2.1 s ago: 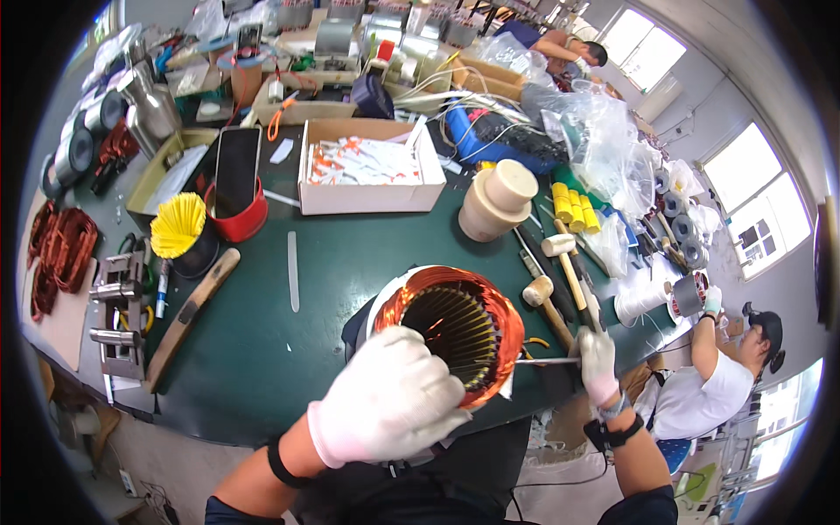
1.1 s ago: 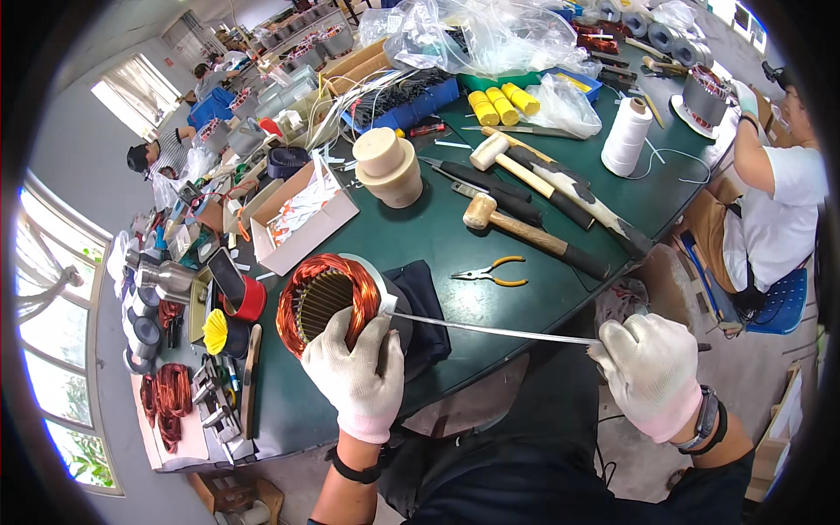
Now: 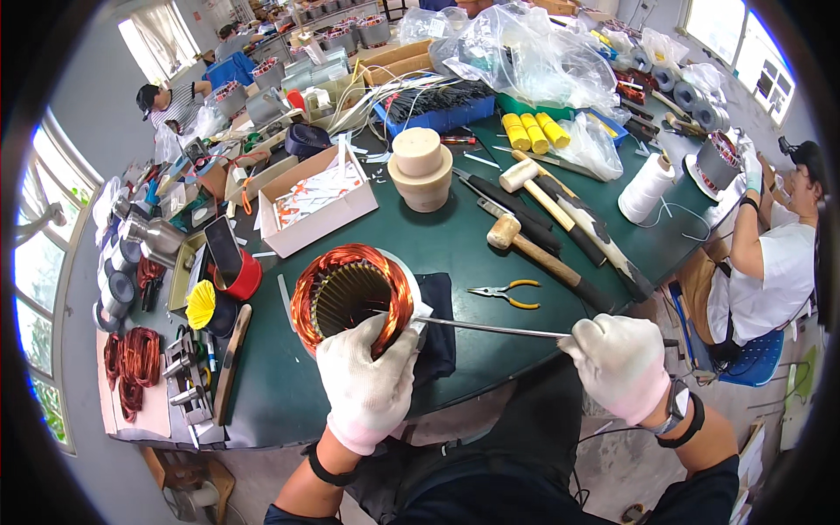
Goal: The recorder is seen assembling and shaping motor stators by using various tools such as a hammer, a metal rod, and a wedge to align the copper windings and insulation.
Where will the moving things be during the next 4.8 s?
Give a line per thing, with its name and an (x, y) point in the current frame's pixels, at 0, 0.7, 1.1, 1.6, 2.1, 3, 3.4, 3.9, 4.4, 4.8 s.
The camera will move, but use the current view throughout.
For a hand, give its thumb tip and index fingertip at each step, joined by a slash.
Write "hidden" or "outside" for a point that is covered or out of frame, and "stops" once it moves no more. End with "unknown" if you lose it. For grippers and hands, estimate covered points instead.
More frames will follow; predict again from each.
motor stator with copper windings: (354, 302) (368, 310) (357, 303) (367, 300) (370, 298) (360, 295) (352, 300) (367, 299) (353, 297) (364, 286)
long thin metal rod: (505, 329) (542, 326) (512, 372) (538, 358) (537, 353) (523, 343) (492, 306) (526, 265) (510, 342) (538, 337)
small folded white insulation strip: (420, 315) (422, 332) (423, 342) (420, 310) (417, 309) (415, 317) (415, 323) (417, 317) (420, 311) (421, 296)
left hand: (404, 360)/(412, 333) (414, 360)/(393, 359) (404, 363)/(399, 356) (405, 337)/(411, 328) (401, 334)/(406, 328) (408, 344)/(411, 342) (394, 359)/(372, 325) (421, 361)/(393, 342) (409, 344)/(404, 338) (413, 329)/(413, 316)
right hand: (562, 342)/(585, 346) (557, 341)/(566, 351) (570, 415)/(571, 406) (611, 395)/(614, 392) (600, 379)/(616, 372) (594, 363)/(609, 351) (563, 316)/(573, 312) (525, 213)/(534, 239) (576, 374)/(576, 371) (614, 372)/(617, 371)

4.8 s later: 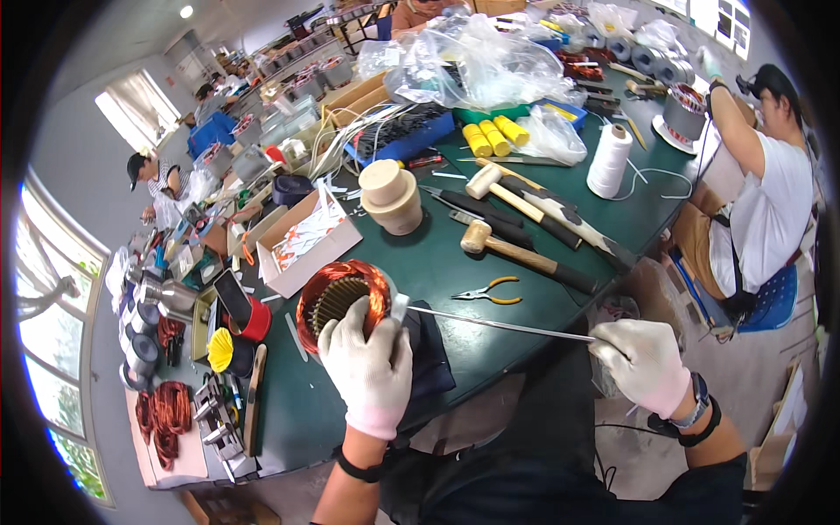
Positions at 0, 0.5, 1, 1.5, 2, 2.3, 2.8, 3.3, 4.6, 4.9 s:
motor stator with copper windings: (348, 307) (362, 315) (352, 313) (374, 314) (361, 316) (362, 318) (369, 324) (366, 325) stops
long thin metal rod: (514, 327) (518, 340) (486, 334) (530, 320) (509, 362) (534, 341) (529, 355) (510, 359) (520, 326) (538, 355)
small folded white insulation strip: (399, 308) (405, 324) (411, 321) (413, 332) (415, 344) (415, 334) (402, 343) (409, 334) (424, 320) (422, 353)
left hand: (399, 339)/(394, 327) (396, 350)/(395, 341) (406, 350)/(400, 335) (419, 360)/(395, 345) (404, 370)/(398, 360) (402, 363)/(404, 355) (392, 368)/(393, 365) (402, 356)/(397, 358) (427, 363)/(422, 340) (407, 382)/(408, 368)
right hand: (597, 348)/(602, 346) (587, 356)/(606, 347) (541, 346)/(558, 345) (550, 335)/(560, 341) (576, 387)/(579, 384) (617, 365)/(619, 364) (600, 370)/(616, 363) (579, 371)/(594, 340) (570, 343)/(569, 335) (614, 375)/(612, 364)

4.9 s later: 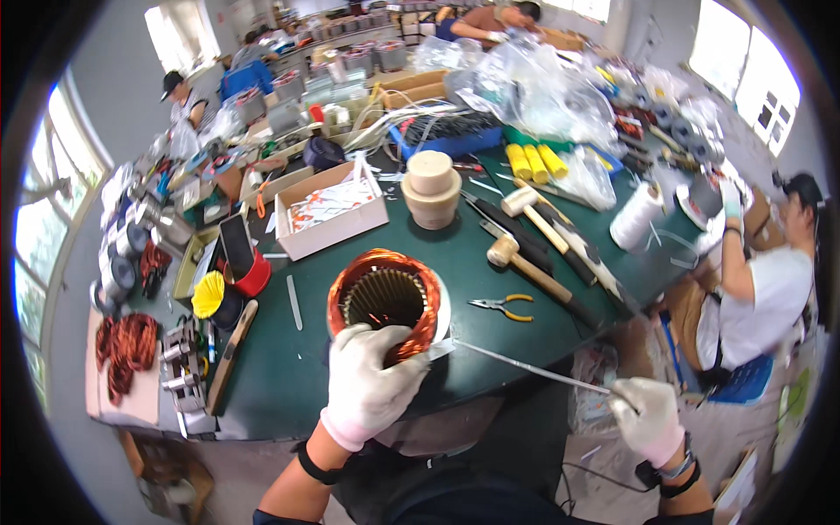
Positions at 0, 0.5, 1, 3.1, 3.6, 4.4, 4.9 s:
motor stator with copper windings: (387, 306) (385, 312) (380, 314) (384, 312) (377, 316) stops
long thin metal rod: (545, 373) (534, 369) (531, 367) (535, 314) (578, 276) (506, 390) (516, 377)
small folded white insulation strip: (441, 348) (420, 336) (425, 323) (453, 321) (443, 334) (429, 354) (434, 341)
left hand: (417, 374)/(426, 359) (409, 365)/(419, 347) (421, 358)/(426, 334) (421, 377)/(417, 339) (448, 364)/(442, 328) (397, 383)/(405, 374) (418, 374)/(417, 362)
right hand: (611, 404)/(611, 393) (601, 394)/(610, 388) (597, 392)/(611, 383) (569, 323)/(571, 323) (563, 250)/(568, 274) (567, 420)/(567, 417) (580, 404)/(577, 398)

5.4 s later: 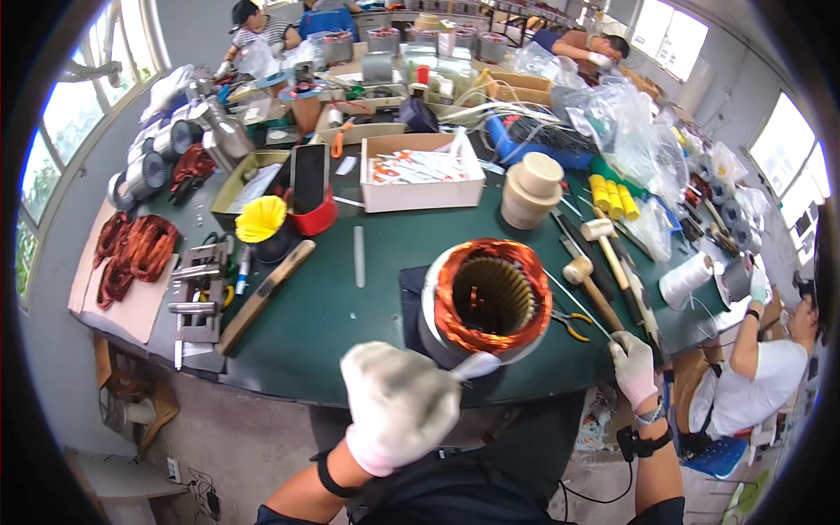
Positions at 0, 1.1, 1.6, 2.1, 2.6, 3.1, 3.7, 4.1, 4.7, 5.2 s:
long thin metal rod: (583, 308) (533, 253) stops
small folded white insulation strip: (475, 366) (341, 321) stops
bunch of white insulation papers: hidden (268, 186) (270, 180) (275, 178) (269, 188) (229, 144) (313, 298) (321, 296) (310, 301) (310, 301)
single white insulation paper: hidden hidden hidden hidden hidden hidden hidden hidden (312, 274) (471, 421)
left hand: (441, 388)/(444, 383) (263, 205)/(253, 196) (254, 198)/(251, 195) (268, 187)/(272, 175) (271, 178)/(272, 173) (234, 153)/(236, 153) (306, 331)/(287, 285) (311, 294)/(307, 281) (299, 275)/(303, 279) (472, 408)/(474, 392)
right hand: (614, 344)/(614, 340) (553, 343)/(558, 333) (554, 346)/(562, 338) (559, 351)/(564, 329) (556, 351)/(561, 329) (556, 347)/(555, 331) (556, 336)/(555, 326) (554, 335)/(555, 326) (569, 338)/(568, 330) (500, 407)/(488, 397)

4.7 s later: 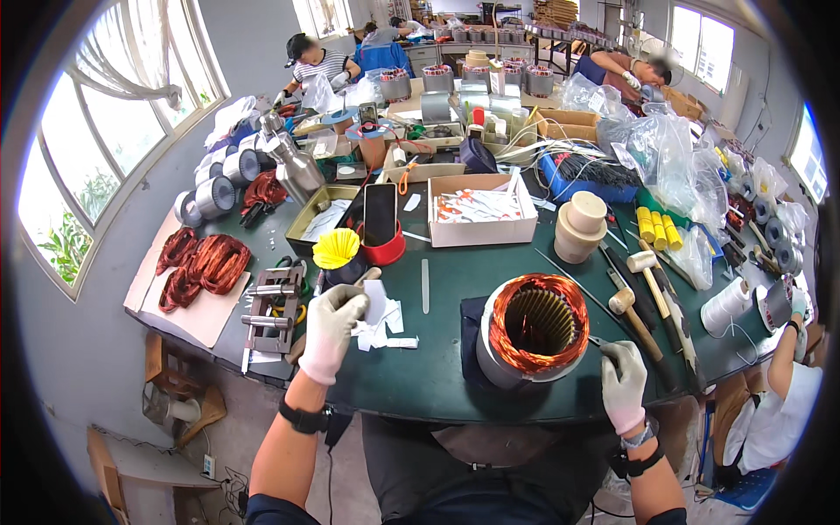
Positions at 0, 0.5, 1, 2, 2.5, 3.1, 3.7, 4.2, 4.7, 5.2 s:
motor stator with copper windings: (533, 329) (533, 329) (530, 327) (516, 321) (522, 319) (492, 322) (481, 324) (473, 324) stops
single white insulation paper: (374, 301) (506, 429) (495, 390) (452, 361) (477, 332) (452, 292) hidden hidden hidden hidden
left hand: (363, 301)/(366, 305) (508, 418)/(511, 404) (478, 393)/(480, 389) (439, 358)/(441, 362) (466, 327)/(462, 333) (451, 279)/(450, 286) (453, 271)/(444, 287) (465, 263)/(441, 294) (458, 265)/(435, 298) (456, 267)/(426, 296)
right hand: (603, 362)/(601, 354) (532, 418)/(522, 407) (567, 303)/(567, 272) (536, 248)/(528, 236) (517, 276)/(514, 261) (507, 260)/(513, 262) (504, 265)/(509, 262) (502, 265)/(506, 262) (508, 268)/(508, 264) (512, 276)/(516, 240)

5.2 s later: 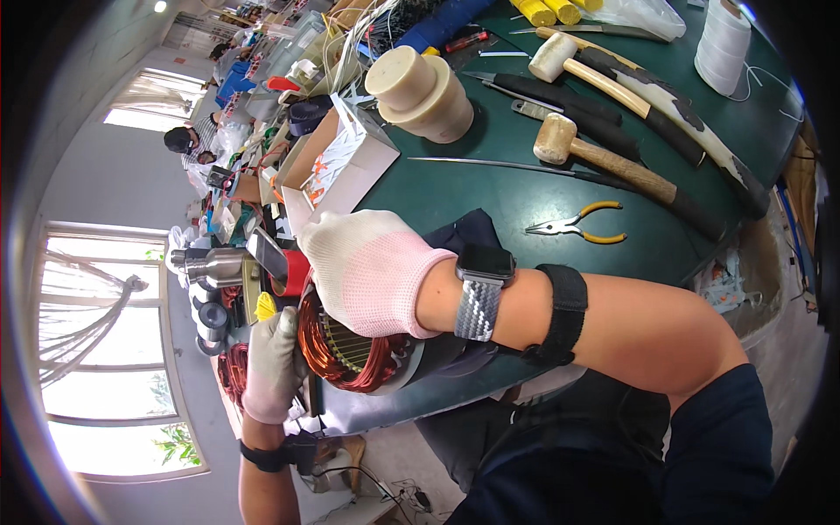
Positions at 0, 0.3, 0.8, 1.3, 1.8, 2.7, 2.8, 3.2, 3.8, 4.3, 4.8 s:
motor stator with copper windings: (361, 335) (355, 342) (361, 338) (362, 322) (352, 309) (372, 306) (369, 307) (375, 302) (371, 306) (366, 309) (390, 291)
left hand: (291, 305)/(307, 335) (314, 341)/(312, 317) (290, 315)/(311, 344) (292, 284)/(307, 304) (302, 275)/(311, 288) (295, 302)/(323, 299) (297, 302)/(326, 301) (268, 353)/(284, 347) (296, 304)/(322, 298) (303, 300)/(331, 288) (286, 364)/(292, 356)
right hand: (332, 277)/(314, 225) (335, 278)/(317, 222) (333, 280)/(330, 265) (335, 254)/(347, 237) (350, 249)/(355, 235) (347, 241)/(363, 226) (346, 241)/(362, 226) (350, 239)/(368, 225) (353, 238)/(369, 223) (355, 243)/(367, 231) (367, 222)/(379, 216)

